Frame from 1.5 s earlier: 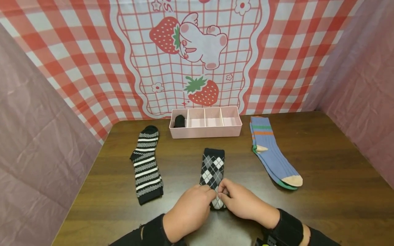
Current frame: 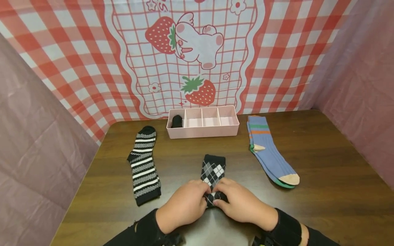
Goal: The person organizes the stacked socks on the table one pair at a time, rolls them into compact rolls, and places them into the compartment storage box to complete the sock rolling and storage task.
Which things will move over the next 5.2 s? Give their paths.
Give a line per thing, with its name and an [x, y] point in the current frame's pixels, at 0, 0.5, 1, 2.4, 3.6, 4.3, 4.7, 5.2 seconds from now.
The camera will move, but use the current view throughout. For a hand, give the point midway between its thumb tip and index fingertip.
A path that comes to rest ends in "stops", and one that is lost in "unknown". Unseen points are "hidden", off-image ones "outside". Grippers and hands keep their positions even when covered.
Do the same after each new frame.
black and gray argyle socks: [213, 180] [215, 181] [213, 181] [214, 185] [214, 191] [214, 193] [214, 191] [217, 197]
left hand: [210, 196] [212, 199] [212, 194] [218, 195] [216, 194] [213, 187] [217, 193] [217, 195]
right hand: [216, 197] [218, 192] [220, 188] [217, 193] [215, 194] [215, 195] [216, 192] [218, 193]

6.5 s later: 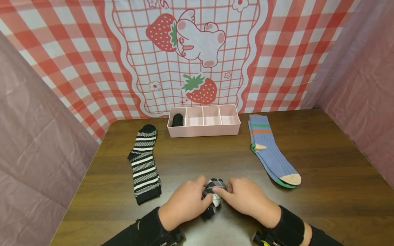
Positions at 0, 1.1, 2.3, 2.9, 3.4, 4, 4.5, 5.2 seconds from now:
black and gray argyle socks: [214, 197] [219, 194] [218, 195] [219, 194] [219, 194] [215, 194] [212, 167] [201, 113]
left hand: [213, 191] [218, 200] [174, 108] [175, 113] stops
right hand: [225, 192] [222, 191] [221, 190] [222, 191] [222, 190] [220, 193] [216, 164] [204, 110]

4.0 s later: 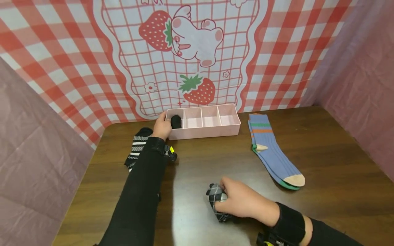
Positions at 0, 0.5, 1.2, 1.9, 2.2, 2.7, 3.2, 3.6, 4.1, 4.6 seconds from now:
black and gray argyle socks: [217, 200] [213, 171] [200, 115] [186, 116] [186, 117] [185, 117] [188, 115] [189, 118] [189, 118] [192, 121]
left hand: [171, 114] [172, 114] [173, 114] [172, 115] [172, 115] [172, 115] [172, 115] [172, 115] [172, 115] [167, 104]
right hand: [221, 198] [217, 167] [203, 111] [192, 116] [191, 112] [190, 121] [192, 124] [192, 123] [194, 120] [192, 115]

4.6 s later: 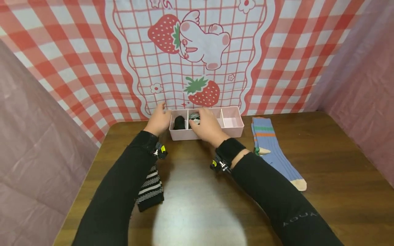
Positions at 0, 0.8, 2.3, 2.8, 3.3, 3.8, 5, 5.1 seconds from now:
blue socks with green and orange stripes: [272, 154] [272, 154] [272, 156] [276, 157] [271, 161] [261, 165] [234, 180] [232, 181]
left hand: [172, 105] [167, 150] [265, 157] [280, 153] [274, 158] [265, 164] [238, 179] [236, 179]
right hand: [197, 116] [197, 174] [276, 179] [278, 181] [272, 188] [262, 196] [238, 215] [236, 216]

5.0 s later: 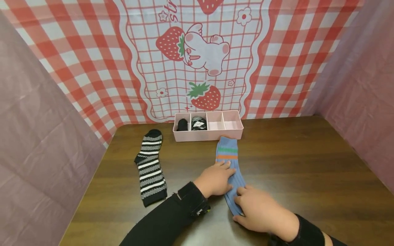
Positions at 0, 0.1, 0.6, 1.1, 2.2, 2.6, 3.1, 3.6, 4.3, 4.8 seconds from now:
blue socks with green and orange stripes: [234, 179] [232, 180] [221, 181] [208, 182] [206, 180] [206, 180] [206, 180] [206, 180] [206, 180] [208, 183]
left hand: [238, 177] [236, 177] [225, 179] [212, 180] [218, 220] [214, 215] [214, 212] [214, 212] [215, 215] [217, 218]
right hand: [237, 210] [235, 211] [224, 214] [212, 216] [220, 218] [219, 217] [221, 212] stops

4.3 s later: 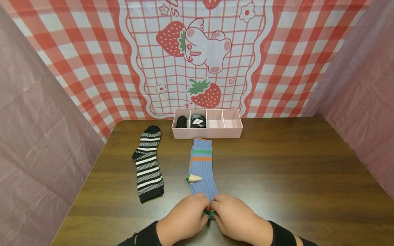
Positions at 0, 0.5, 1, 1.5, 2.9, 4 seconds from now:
left hand: [212, 214] [214, 217] [214, 227] [212, 218] [213, 211] [209, 207]

